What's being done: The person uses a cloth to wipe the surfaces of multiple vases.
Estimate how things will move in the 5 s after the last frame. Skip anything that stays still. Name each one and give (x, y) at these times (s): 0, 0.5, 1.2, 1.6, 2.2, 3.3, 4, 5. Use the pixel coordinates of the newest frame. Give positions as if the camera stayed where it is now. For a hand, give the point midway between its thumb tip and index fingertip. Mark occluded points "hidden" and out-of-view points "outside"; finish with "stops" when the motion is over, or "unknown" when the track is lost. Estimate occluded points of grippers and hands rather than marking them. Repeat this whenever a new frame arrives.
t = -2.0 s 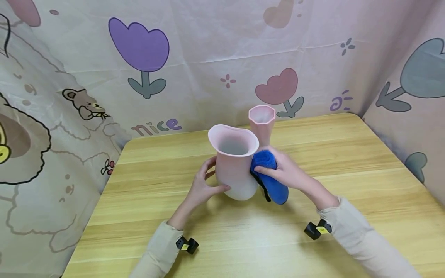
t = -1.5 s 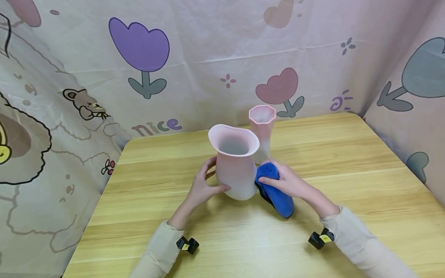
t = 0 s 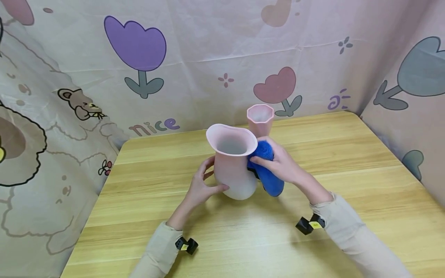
blue cleaning cloth: (266, 168) (267, 161) (269, 174) (273, 184) (278, 193) (263, 170) (276, 171) (276, 176)
right hand: (249, 152) (252, 144) (251, 157) (254, 169) (254, 181) (250, 153) (269, 152) (267, 158)

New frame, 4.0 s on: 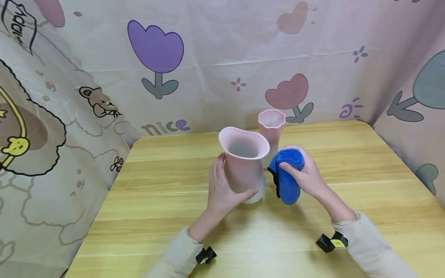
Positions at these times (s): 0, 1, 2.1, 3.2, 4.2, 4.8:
blue cleaning cloth: (286, 175) (286, 180) (266, 165) (272, 193) (270, 183) (269, 162)
left hand: (236, 172) (232, 166) (226, 170) stops
right hand: (280, 156) (278, 162) (254, 148) (256, 177) (256, 168) (262, 144)

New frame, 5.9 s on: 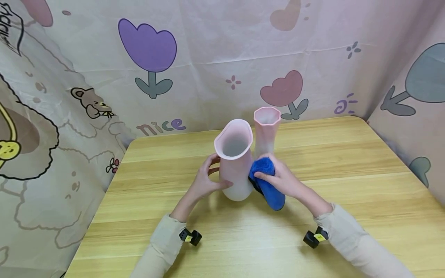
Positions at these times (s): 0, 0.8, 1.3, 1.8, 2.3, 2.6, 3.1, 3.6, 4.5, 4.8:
blue cleaning cloth: (267, 183) (274, 197) (271, 193) (262, 171) (265, 162) (274, 165) (276, 173) (279, 174) (274, 177) (269, 166)
right hand: (252, 167) (252, 183) (252, 180) (249, 157) (259, 148) (266, 150) (269, 157) (273, 157) (265, 161) (259, 151)

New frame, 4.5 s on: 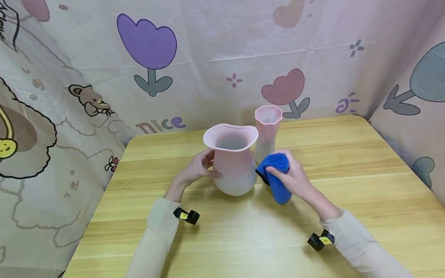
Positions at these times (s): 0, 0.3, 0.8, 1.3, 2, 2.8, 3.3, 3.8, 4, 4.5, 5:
blue cleaning cloth: (275, 177) (270, 166) (261, 163) (266, 176) (272, 192) (265, 175) (265, 161) (262, 165) (263, 171) (268, 183) (273, 195)
right hand: (267, 161) (261, 151) (252, 146) (252, 159) (254, 177) (252, 160) (254, 142) (250, 148) (250, 154) (253, 167) (254, 180)

